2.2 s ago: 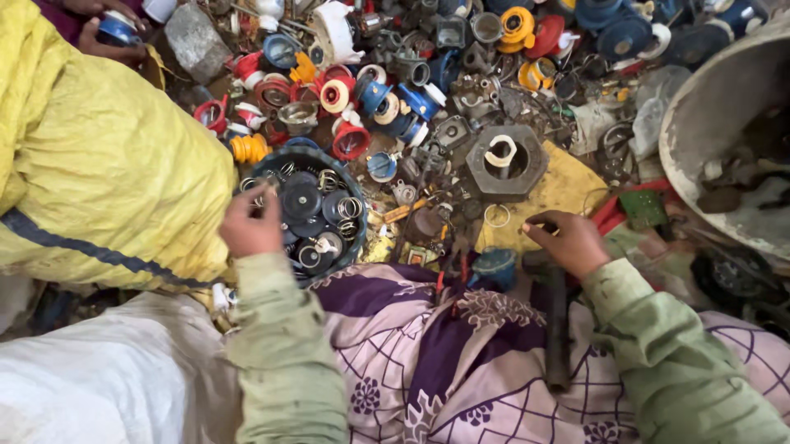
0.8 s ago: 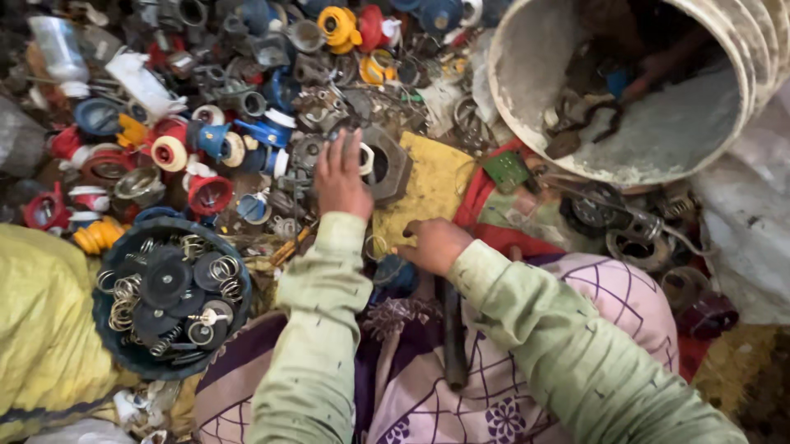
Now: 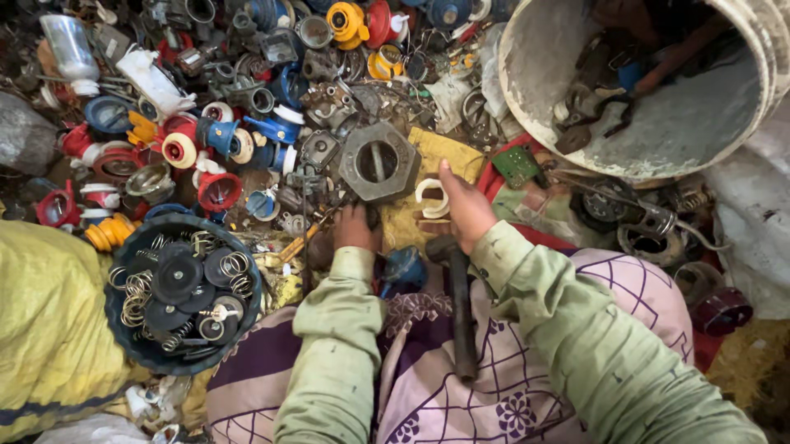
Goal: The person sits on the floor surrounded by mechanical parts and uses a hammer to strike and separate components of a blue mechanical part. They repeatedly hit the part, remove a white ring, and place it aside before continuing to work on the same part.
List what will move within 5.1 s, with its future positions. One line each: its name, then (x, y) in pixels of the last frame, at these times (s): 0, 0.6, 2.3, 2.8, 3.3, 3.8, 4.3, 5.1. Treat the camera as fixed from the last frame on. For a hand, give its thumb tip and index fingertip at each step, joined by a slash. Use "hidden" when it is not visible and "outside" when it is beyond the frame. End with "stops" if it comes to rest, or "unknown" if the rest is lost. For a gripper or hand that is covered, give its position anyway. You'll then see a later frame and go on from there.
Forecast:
thick white plastic split ring: (431, 197) (428, 204) (453, 193) hidden hidden hidden hidden hidden
left hand: (380, 226)/(362, 206) (376, 229)/(359, 204) (316, 302)/(304, 286) (344, 273)/(335, 262) (370, 276)/(363, 268) (355, 299)/(346, 286) (342, 222)/(346, 218) (359, 228)/(357, 222)
right hand: (447, 164)/(424, 180) (437, 170)/(421, 182) (469, 153)/(438, 168) outside outside (441, 179)/(447, 140) (474, 165)/(495, 95) (456, 166)/(457, 144)

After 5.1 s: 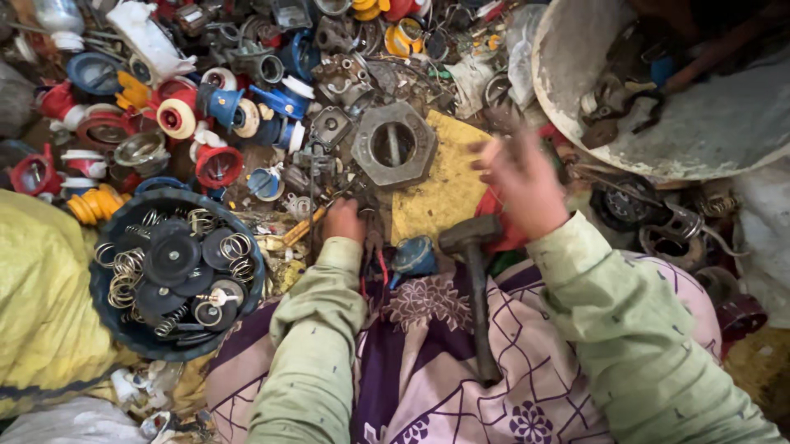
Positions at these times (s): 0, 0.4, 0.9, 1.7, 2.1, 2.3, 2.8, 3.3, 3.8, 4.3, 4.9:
blue gas regulator: (412, 257) (412, 257) (412, 257) (412, 257) (412, 257) (412, 257) (412, 257) (412, 257) (412, 257) (410, 253) (419, 223)
small white plastic pin: hidden hidden hidden hidden (425, 209) (442, 204) hidden hidden hidden hidden hidden
left hand: (360, 213)/(358, 207) (356, 205)/(352, 199) (331, 168)/(334, 156) (353, 209)/(354, 202) (430, 218)/(419, 200) (434, 211)/(416, 194) (318, 254)/(315, 248) (354, 248)/(344, 241) (356, 263)/(351, 254) (277, 224)/(322, 219) (315, 224)/(338, 225)
right hand: (480, 156)/(479, 133) (538, 117)/(638, 82) (470, 155)/(530, 105) (433, 209)/(444, 177) (445, 165)/(418, 193) (443, 163)/(418, 195) outside outside (422, 204)/(424, 178) (424, 266)/(416, 218) (441, 211)/(449, 186)

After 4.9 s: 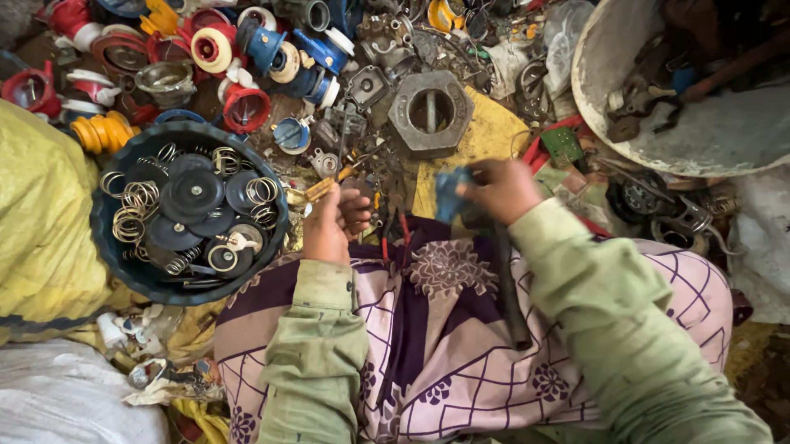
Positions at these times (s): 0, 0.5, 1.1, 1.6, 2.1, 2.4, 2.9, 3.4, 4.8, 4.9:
blue gas regulator: (453, 192) (597, 133) (512, 146) (507, 138) (505, 136) (503, 136) (468, 165) (458, 181) (415, 166) (418, 159)
left hand: (332, 189)/(353, 194) (407, 217)/(406, 216) (392, 185)/(385, 178) (398, 205)/(380, 187) outside (722, 152)/(717, 139) (409, 206)/(403, 198) (441, 224)/(430, 210) (407, 180)/(391, 157) (413, 173)/(393, 150)
right hand: (459, 192)/(467, 169) (651, 106)/(598, 93) (538, 128)/(511, 127) (518, 120)/(492, 125) (461, 148)/(449, 131) (488, 131)/(468, 124) (480, 141)/(466, 140) (493, 165)/(461, 170) (494, 248)/(515, 239) (489, 251)/(511, 236)

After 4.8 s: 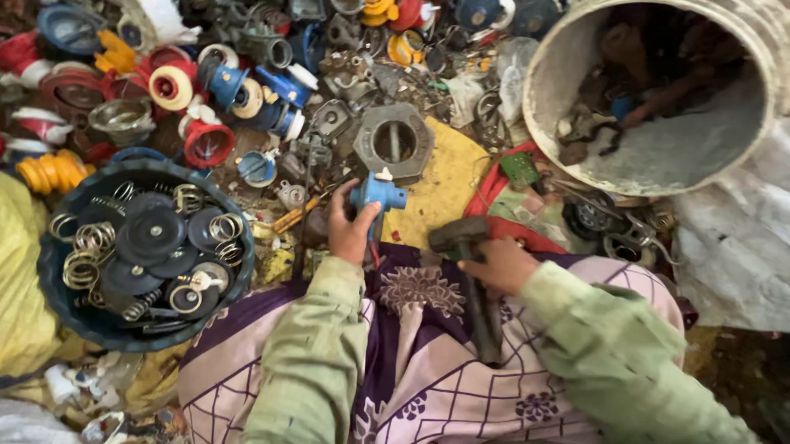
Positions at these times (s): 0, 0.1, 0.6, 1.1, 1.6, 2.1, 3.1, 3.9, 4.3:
metal hammer: (475, 286) (474, 285) (467, 245) (483, 234) (409, 193) (436, 190) (424, 183) (451, 183) (429, 179)
left hand: (373, 207)/(356, 185) (379, 199)/(359, 177) (372, 195)/(367, 192) (402, 207)/(363, 186) (405, 206)/(370, 186) (405, 205)/(370, 186) (395, 203)/(358, 179) (394, 207)/(359, 179) (388, 207)/(354, 181)
right hand: (461, 269)/(481, 259) (457, 271)/(478, 255) (466, 239)/(461, 246) (475, 237)/(478, 229) (426, 222)/(433, 187) (441, 209)/(444, 189) (427, 198)/(440, 210) (452, 186)/(453, 210) (429, 184)/(438, 212)

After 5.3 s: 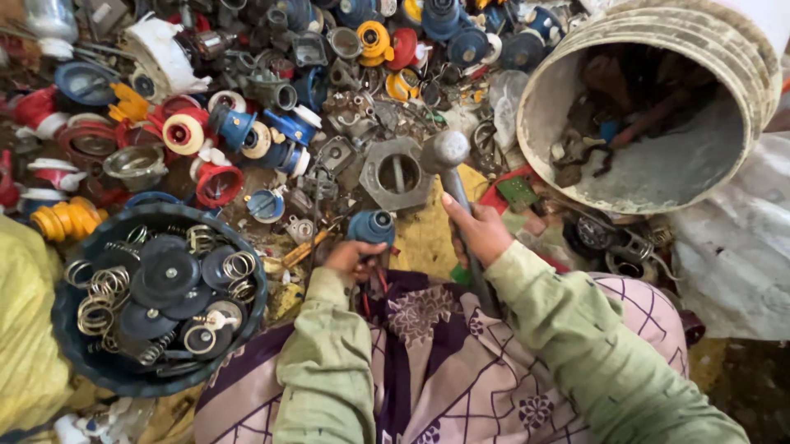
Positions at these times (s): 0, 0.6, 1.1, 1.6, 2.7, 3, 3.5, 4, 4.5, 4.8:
metal hammer: (459, 210) (435, 234) (442, 231) (439, 230) (439, 230) (441, 227) (422, 219) (433, 227) (457, 213) (479, 190)
left hand: (383, 246)/(385, 249) (379, 244)/(387, 252) (370, 237)/(343, 214) (397, 251)/(359, 212) (373, 248)/(352, 230) (360, 236)/(353, 227) (384, 247)/(368, 242) (395, 245)/(373, 241) (365, 241)/(361, 240) (373, 247)/(367, 244)
right hand: (447, 202)/(454, 232) (419, 223)/(427, 248) (427, 213)/(430, 244) (424, 217)/(430, 245) (424, 221)/(435, 244) (426, 220)/(439, 246) (416, 226)/(432, 247) (425, 228)/(435, 240) (447, 203)/(456, 221) (480, 196)/(472, 223)

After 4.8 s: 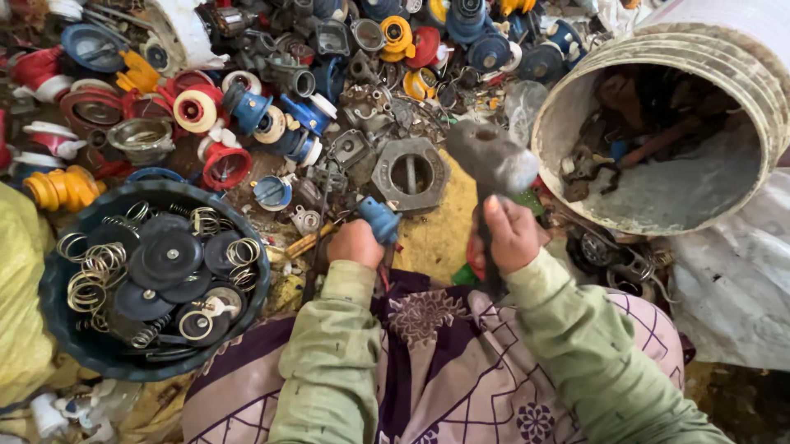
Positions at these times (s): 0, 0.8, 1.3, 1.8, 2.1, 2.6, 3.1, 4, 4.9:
blue gas regulator: (379, 220) (376, 218) (382, 221) (374, 215) (378, 240) (394, 270) (403, 278) (411, 285) (403, 270)
metal hammer: (492, 197) (456, 215) (444, 224) (508, 265) (453, 308) (475, 335) stops
left hand: (373, 245)/(367, 241) (363, 231)/(364, 235) (367, 237)/(368, 241) (380, 244)/(361, 234) (375, 268)/(354, 249) (391, 291)/(375, 266) (401, 290)/(381, 261) (438, 311)/(405, 241) (433, 298)/(398, 238)
right hand: (491, 203)/(480, 229) (449, 209)/(459, 237) (438, 220)/(450, 221) (482, 254)/(489, 262) (428, 289)/(452, 286) (431, 251)/(411, 255) (426, 258)/(415, 259) (434, 270)/(415, 264) (431, 274)/(420, 258)

